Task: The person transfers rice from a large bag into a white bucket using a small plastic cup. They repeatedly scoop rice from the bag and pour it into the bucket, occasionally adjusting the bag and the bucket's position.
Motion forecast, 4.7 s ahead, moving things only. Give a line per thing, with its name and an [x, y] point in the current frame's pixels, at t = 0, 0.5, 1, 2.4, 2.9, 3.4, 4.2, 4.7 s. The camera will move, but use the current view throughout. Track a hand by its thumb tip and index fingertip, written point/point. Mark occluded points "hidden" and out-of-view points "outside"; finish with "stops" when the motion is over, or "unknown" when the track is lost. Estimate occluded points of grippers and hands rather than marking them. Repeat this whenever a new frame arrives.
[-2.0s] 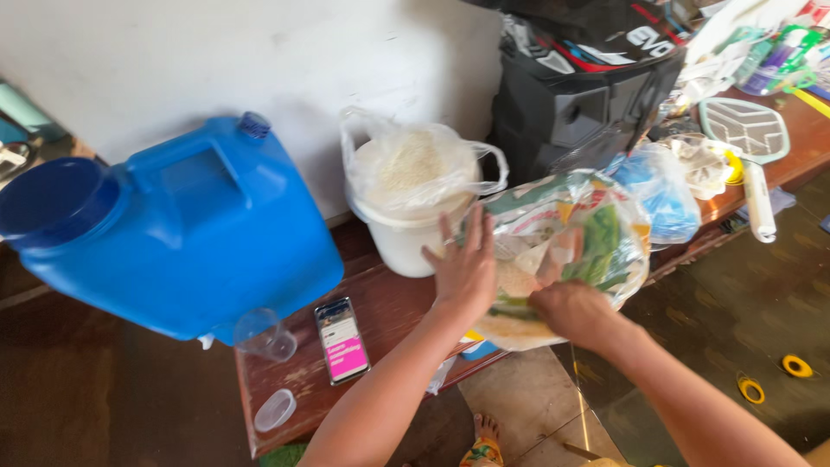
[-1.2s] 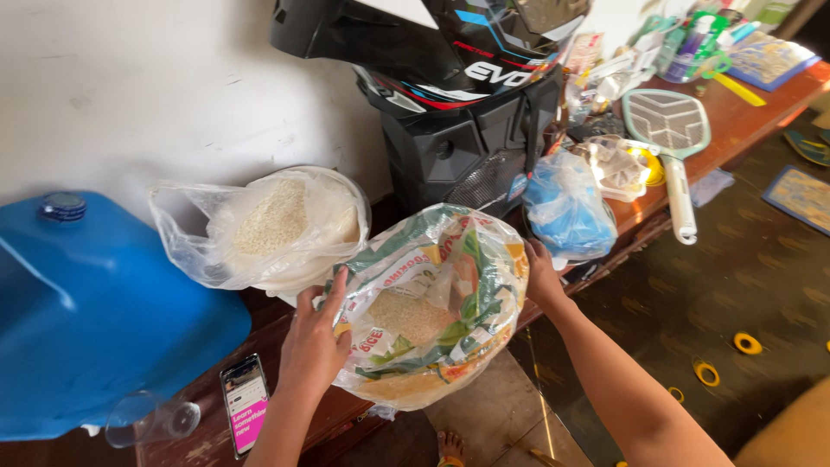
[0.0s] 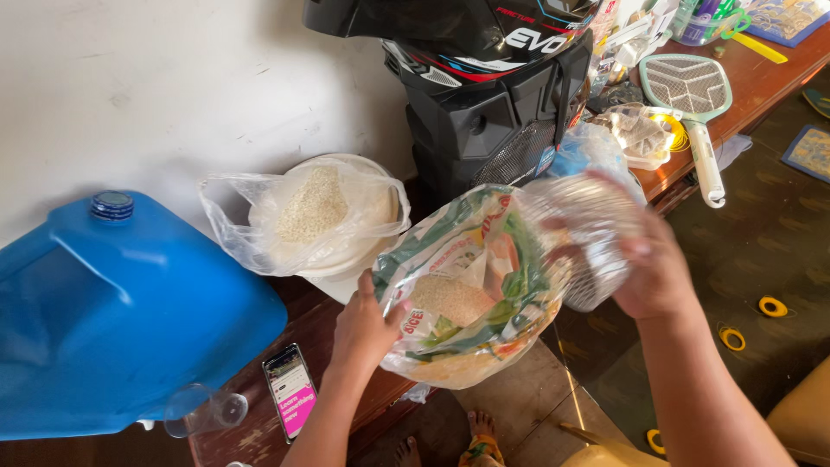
large printed rice bag: [467, 285] [493, 298] [498, 310] [478, 307] [471, 308] [470, 299] [509, 268] [505, 269]
clear ribbed plastic bowl: [586, 240] [466, 308] hidden hidden hidden hidden hidden hidden
left hand: [406, 300]/[366, 269] [414, 305]/[387, 267] [422, 307]/[397, 275] [343, 315]/[391, 319] [422, 330]/[373, 277] [389, 322]/[404, 309] [462, 245]/[494, 213] [441, 252]/[473, 240]
right hand: [619, 251]/[580, 183] [448, 332]/[441, 297] [453, 314]/[453, 298] [432, 292]/[429, 285] [418, 288]/[420, 271] [415, 287]/[411, 271] [456, 216]/[480, 211] [452, 248]/[453, 254]

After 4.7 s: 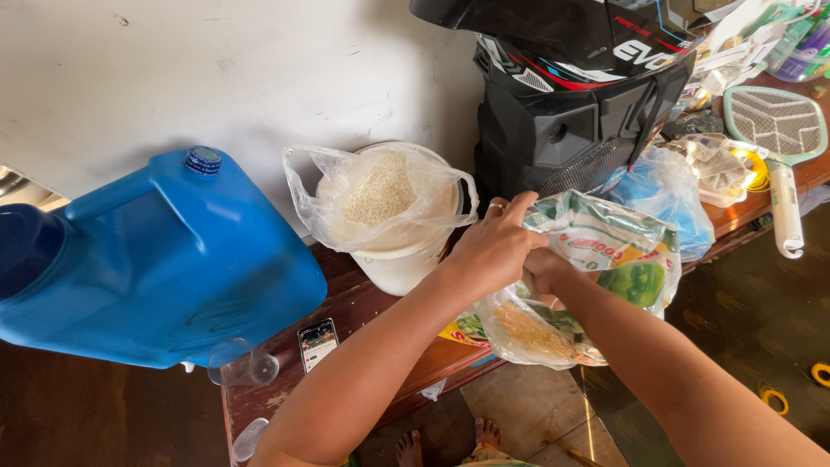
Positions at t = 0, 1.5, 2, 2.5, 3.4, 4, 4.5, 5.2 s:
large printed rice bag: [571, 279] [544, 296] [524, 299] stops
clear ribbed plastic bowl: hidden [553, 258] [567, 247] [510, 184] [366, 139] [353, 160] [352, 167] [387, 167]
translucent plastic bag of rice: [376, 197] [376, 197] [376, 197] [371, 205] [369, 197] [366, 196] [362, 200] [389, 179]
left hand: [509, 251]/[544, 243] [486, 268]/[525, 206] [488, 248]/[502, 198] [333, 210]/[328, 176] [307, 115]/[295, 30] [303, 125]/[276, 50] [301, 148]/[270, 90] [406, 231]/[385, 184]
right hand: [503, 249]/[502, 255] [601, 222]/[572, 228] [620, 206]/[582, 208] [559, 137]/[515, 139] [379, 91]/[378, 92] [366, 183]/[326, 166] [372, 203]/[339, 170] [532, 184]/[535, 148]

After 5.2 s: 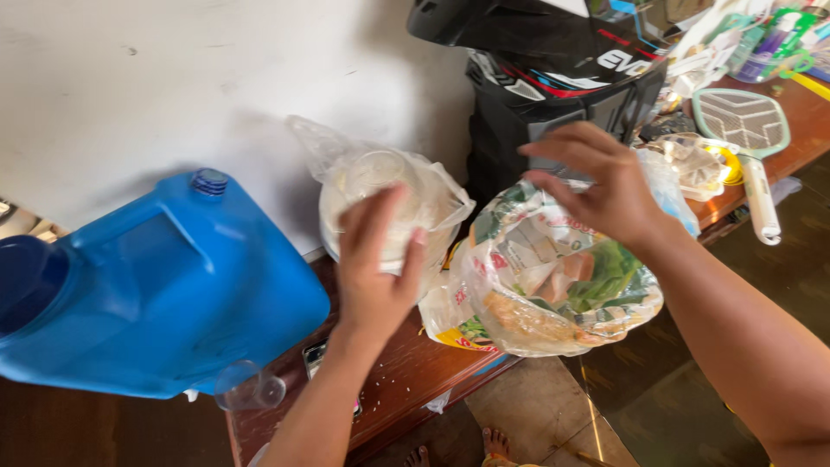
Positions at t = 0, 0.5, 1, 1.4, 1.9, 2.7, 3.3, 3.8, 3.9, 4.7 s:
large printed rice bag: [551, 275] [563, 289] [553, 269] [576, 275] [558, 276] [562, 279] [564, 277] [561, 278] [561, 278] [563, 284]
left hand: [421, 232]/[401, 189] [502, 291]/[461, 216] [478, 248]/[462, 207] [598, 226]/[527, 178] [476, 281]/[482, 264] [466, 297]/[471, 296] [471, 295]/[474, 290] [450, 319]/[434, 319] [453, 324]/[437, 320] [426, 299]/[430, 300]
right hand: [532, 183]/[532, 150] [627, 267]/[646, 232] [632, 235]/[631, 212] [588, 276]/[605, 196] [603, 280]/[626, 229] [605, 279]/[628, 231] [609, 275]/[633, 228] [612, 276]/[636, 232] [615, 279]/[637, 234] [629, 289]/[648, 252]

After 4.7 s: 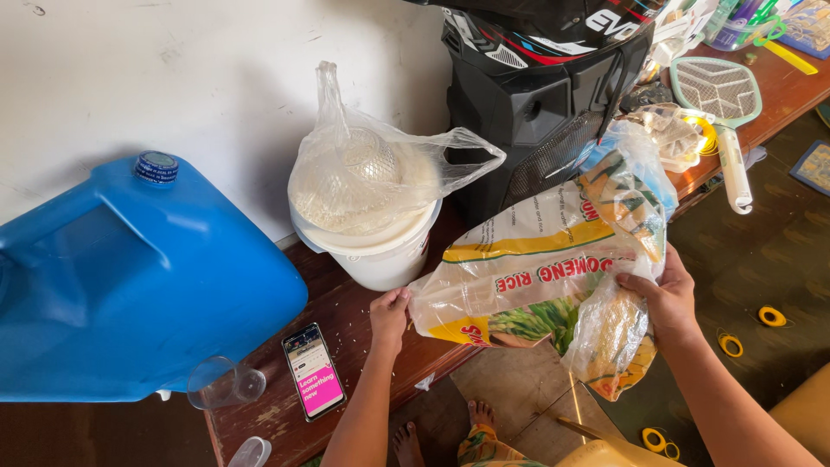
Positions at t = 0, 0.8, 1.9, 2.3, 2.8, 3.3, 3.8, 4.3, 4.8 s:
large printed rice bag: [551, 272] [546, 274] [522, 289] [537, 290] [529, 290] [545, 311] [518, 315] stops
clear ribbed plastic bowl: [367, 160] [367, 160] [367, 160] [367, 160] [367, 160] [376, 163] [356, 174] [337, 165] [355, 149]
translucent plastic bag of rice: [370, 173] [370, 173] [370, 173] [370, 173] [370, 173] [370, 173] [365, 210] [349, 202] [341, 198]
left hand: [407, 290]/[412, 291] [408, 300]/[415, 282] [471, 291]/[446, 256] [490, 314]/[417, 221] [457, 315]/[409, 225] [496, 304]/[422, 231] [369, 135]/[277, 88] [302, 128]/[256, 72] [268, 137]/[209, 77]
right hand: [620, 278]/[640, 238] [611, 277]/[625, 238] [599, 255]/[591, 224] [608, 242]/[613, 208] [594, 228]/[596, 193] [406, 169]/[380, 150] [370, 171]/[357, 159] [344, 199]/[330, 128] [338, 174]/[331, 98]

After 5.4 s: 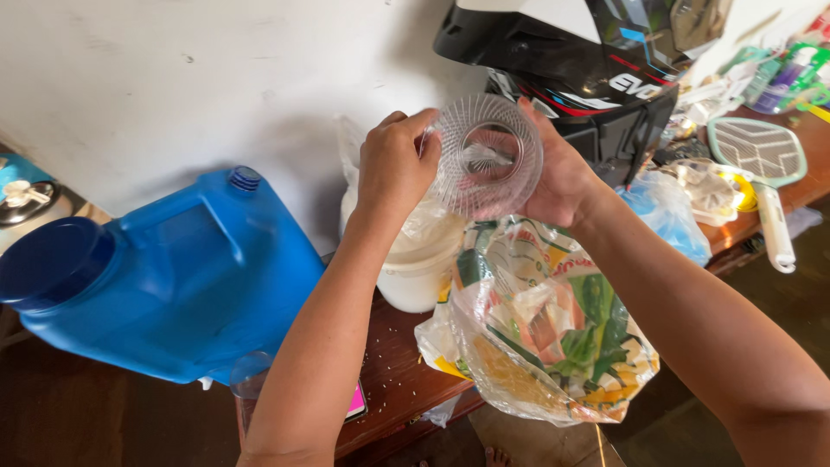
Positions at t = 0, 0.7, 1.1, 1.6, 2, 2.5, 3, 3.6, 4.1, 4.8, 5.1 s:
large printed rice bag: [538, 322] [552, 313] [548, 319] [542, 328] [546, 327] [559, 329] [568, 331] [566, 338] [564, 337] [579, 320] [578, 321]
clear ribbed plastic bowl: [482, 156] [553, 299] hidden hidden hidden hidden hidden hidden hidden hidden hidden
left hand: [442, 139]/[434, 111] [507, 298]/[475, 249] [490, 316]/[462, 231] [453, 303]/[436, 263] [457, 313]/[462, 305] [430, 315]/[434, 358] [444, 331]/[444, 341] [437, 324]/[431, 313] [426, 322]/[424, 318] [569, 330]/[573, 289] [565, 327]/[563, 276]
right hand: [530, 103]/[473, 133] [599, 319]/[565, 259] [495, 331]/[485, 310] [496, 317]/[508, 274] [500, 307]/[491, 278] [499, 307]/[491, 277] [512, 331]/[504, 300] [505, 360]/[495, 327] unknown

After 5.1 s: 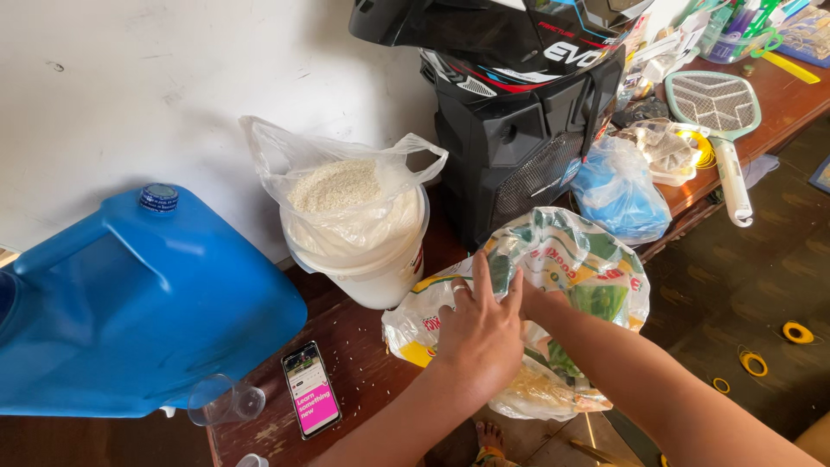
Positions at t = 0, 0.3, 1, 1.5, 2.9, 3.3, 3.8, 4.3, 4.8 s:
large printed rice bag: [538, 311] [540, 308] [531, 312] [523, 309] [506, 325] stops
clear ribbed plastic bowl: hidden hidden [493, 300] [491, 294] [536, 262] [412, 175] [324, 171] [309, 175] [328, 118]
translucent plastic bag of rice: [344, 185] [344, 185] [344, 185] [344, 185] [344, 185] [324, 209] [344, 225] [337, 220] [340, 191]
left hand: [519, 324]/[514, 268] [491, 324]/[501, 260] [458, 335]/[480, 259] [441, 318]/[461, 254] [404, 263]/[399, 206] [266, 152]/[170, 108] [251, 141]/[181, 69] [247, 136]/[185, 75] [246, 136]/[189, 87]

